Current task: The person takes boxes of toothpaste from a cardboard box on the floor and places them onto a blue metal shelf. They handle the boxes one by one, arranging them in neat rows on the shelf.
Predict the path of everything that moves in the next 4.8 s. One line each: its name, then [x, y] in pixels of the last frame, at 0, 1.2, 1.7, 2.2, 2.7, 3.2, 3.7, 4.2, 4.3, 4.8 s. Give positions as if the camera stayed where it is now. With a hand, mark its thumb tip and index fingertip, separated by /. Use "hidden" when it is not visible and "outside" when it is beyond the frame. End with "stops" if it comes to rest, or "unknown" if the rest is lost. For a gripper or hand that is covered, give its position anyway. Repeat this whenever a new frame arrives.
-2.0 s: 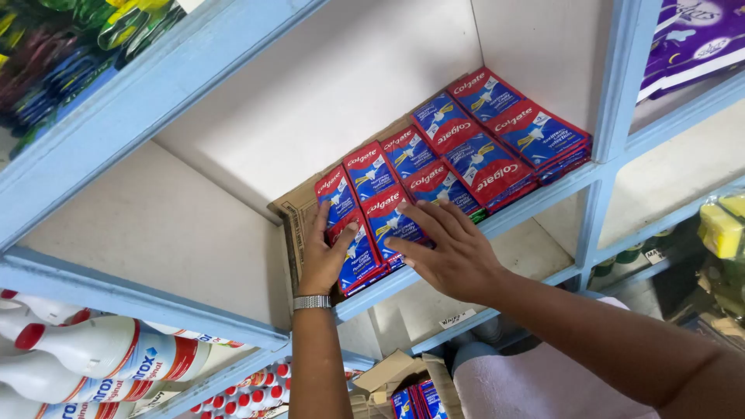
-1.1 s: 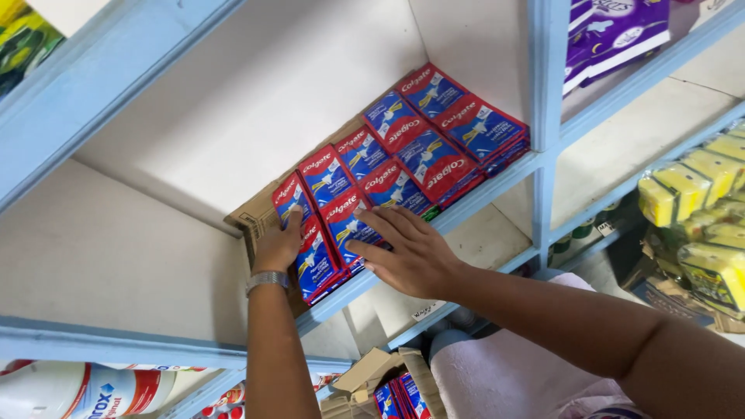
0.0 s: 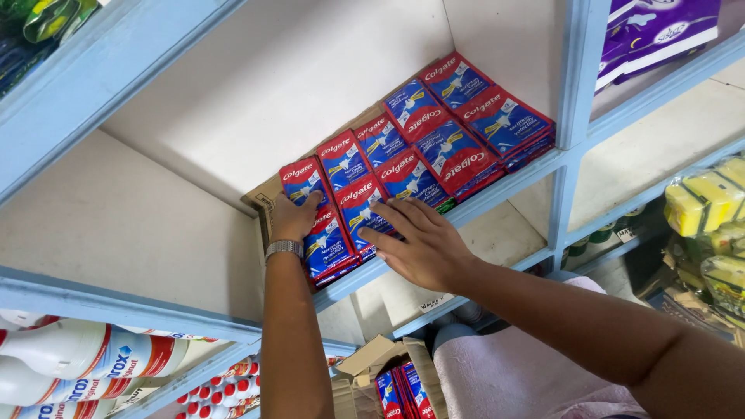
left hand: [320, 192]/[296, 195] [319, 188]/[299, 178] [307, 210]/[281, 195] [355, 323]/[337, 306] [381, 408]/[366, 394] [400, 412]/[382, 406] [406, 408]/[383, 401] [415, 418]/[382, 409] outside/[382, 410] outside
right hand: [383, 257]/[366, 234] [385, 253]/[363, 234] [388, 263]/[368, 238] [433, 294]/[408, 273] [492, 339]/[471, 318] [510, 346]/[486, 324] [511, 341]/[488, 318] [511, 341]/[487, 316] [511, 342]/[488, 317] [501, 341]/[483, 317]

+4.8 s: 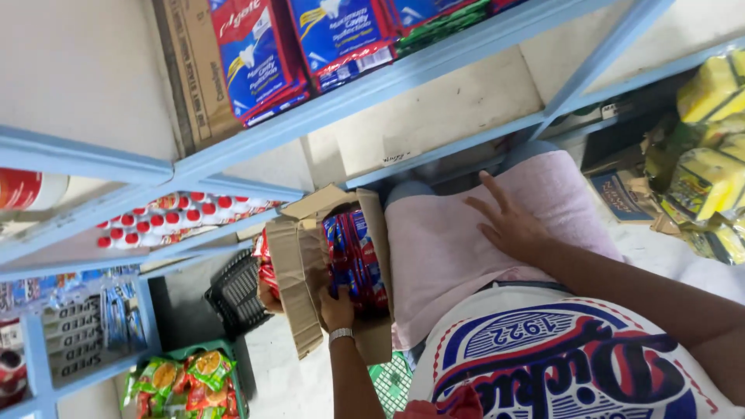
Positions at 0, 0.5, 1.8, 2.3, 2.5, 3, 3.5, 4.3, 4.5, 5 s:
red and blue Colgate sachet strip: [340, 256] [338, 258] [353, 233] [438, 226] [478, 240] [508, 216] [595, 194] [517, 209] [511, 210] [500, 198]
left hand: [344, 286]/[324, 286] [358, 293]/[328, 281] [351, 243]/[344, 235] [473, 257]/[461, 242] [496, 272]/[485, 253] [482, 286]/[489, 252] [439, 195]/[461, 163] [502, 225]/[494, 188] [501, 223]/[497, 194] [495, 226]/[490, 213]
right hand: [478, 227]/[466, 200] [478, 228]/[467, 200] [478, 222]/[466, 198] [473, 200]/[441, 232] [473, 209]/[444, 210] [567, 160]/[555, 122] [721, 191]/[699, 119] [537, 210]/[527, 174] [536, 215]/[520, 183] [524, 231]/[508, 209]

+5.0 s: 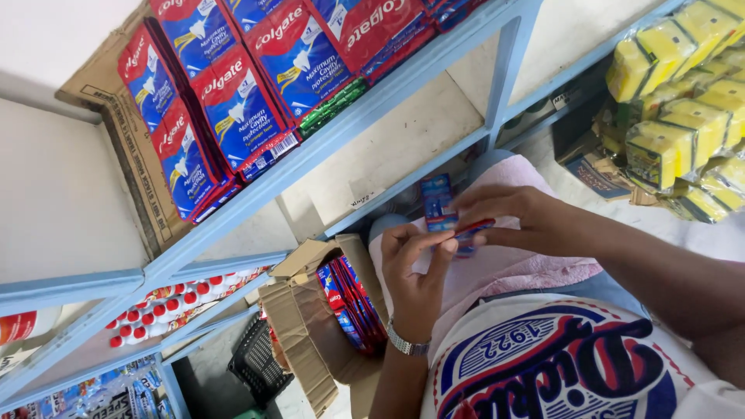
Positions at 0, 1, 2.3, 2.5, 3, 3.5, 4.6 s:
red and blue Colgate sachet strip: [449, 219] [514, 160] [450, 246] [436, 249] [393, 250] [321, 266] [186, 111]
left hand: [453, 246]/[445, 235] [472, 253]/[459, 228] [399, 234]/[429, 222] [401, 238]/[423, 223] [362, 262]/[366, 233] [304, 300]/[270, 286] [140, 91]/[116, 70]
right hand: [479, 245]/[459, 228] [581, 88]/[570, 97] [494, 306]/[468, 296] [488, 318]/[462, 309] [462, 296]/[431, 289] [427, 297]/[396, 282] [266, 256]/[228, 173]

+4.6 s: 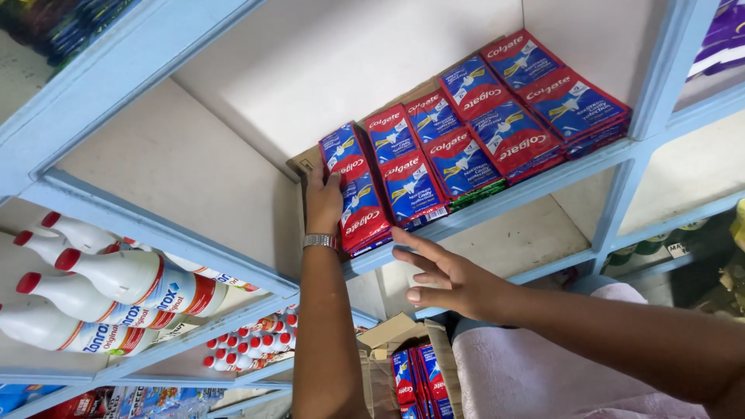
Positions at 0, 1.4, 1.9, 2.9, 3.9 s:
red and blue Colgate sachet strip: [353, 189] [362, 187] [439, 188] stops
red and blue Colgate sachet strip: [404, 378] [404, 378] [404, 378] [407, 383] [443, 367]
left hand: [336, 171]/[323, 156] [318, 163]/[335, 149] [300, 210]/[298, 173] [440, 416]/[392, 410] [487, 376]/[456, 372]
right hand: [410, 297]/[395, 232] [506, 323]/[493, 306] [581, 354]/[567, 337] [548, 342]/[534, 331] [545, 344]/[532, 328]

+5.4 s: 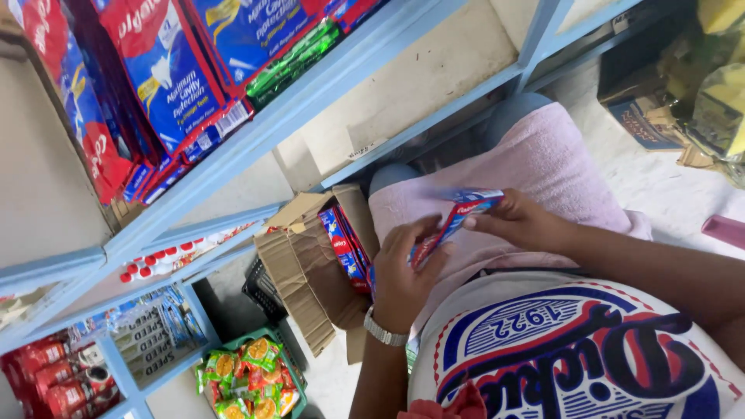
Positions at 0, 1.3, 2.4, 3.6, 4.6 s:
red and blue Colgate sachet strip: [442, 227] [559, 206] [491, 243] [579, 144] [608, 151]
left hand: [451, 246]/[434, 220] [488, 286]/[454, 214] [446, 195]/[468, 186] [497, 244]/[483, 209] [483, 265]/[474, 229]
right hand: [471, 225]/[459, 223] outside/[712, 95] [471, 280]/[455, 288] [612, 152]/[592, 124] outside

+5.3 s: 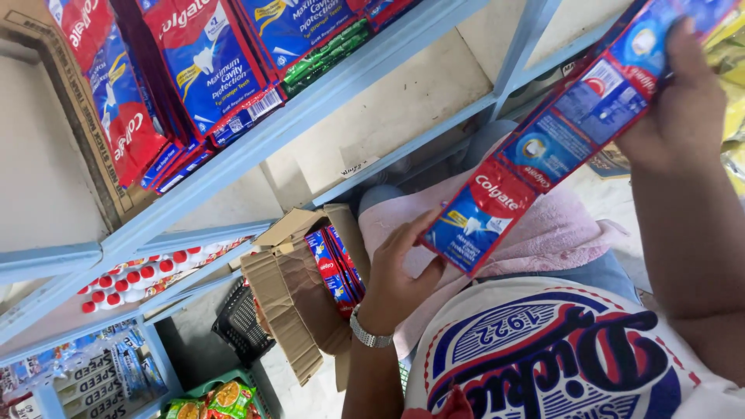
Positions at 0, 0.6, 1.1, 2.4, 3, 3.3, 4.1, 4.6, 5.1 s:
red and blue Colgate sachet strip: [565, 134] [565, 131] [450, 203] [430, 221] [336, 253] [356, 240] [435, 225] [384, 215] [341, 272]
left hand: [448, 262]/[438, 219] [452, 244]/[445, 223] [404, 207]/[440, 199] [373, 202]/[374, 183] [266, 272]/[245, 253] [291, 260]/[271, 246] [399, 231]/[395, 210] [346, 239]/[340, 216] [289, 260]/[317, 276]

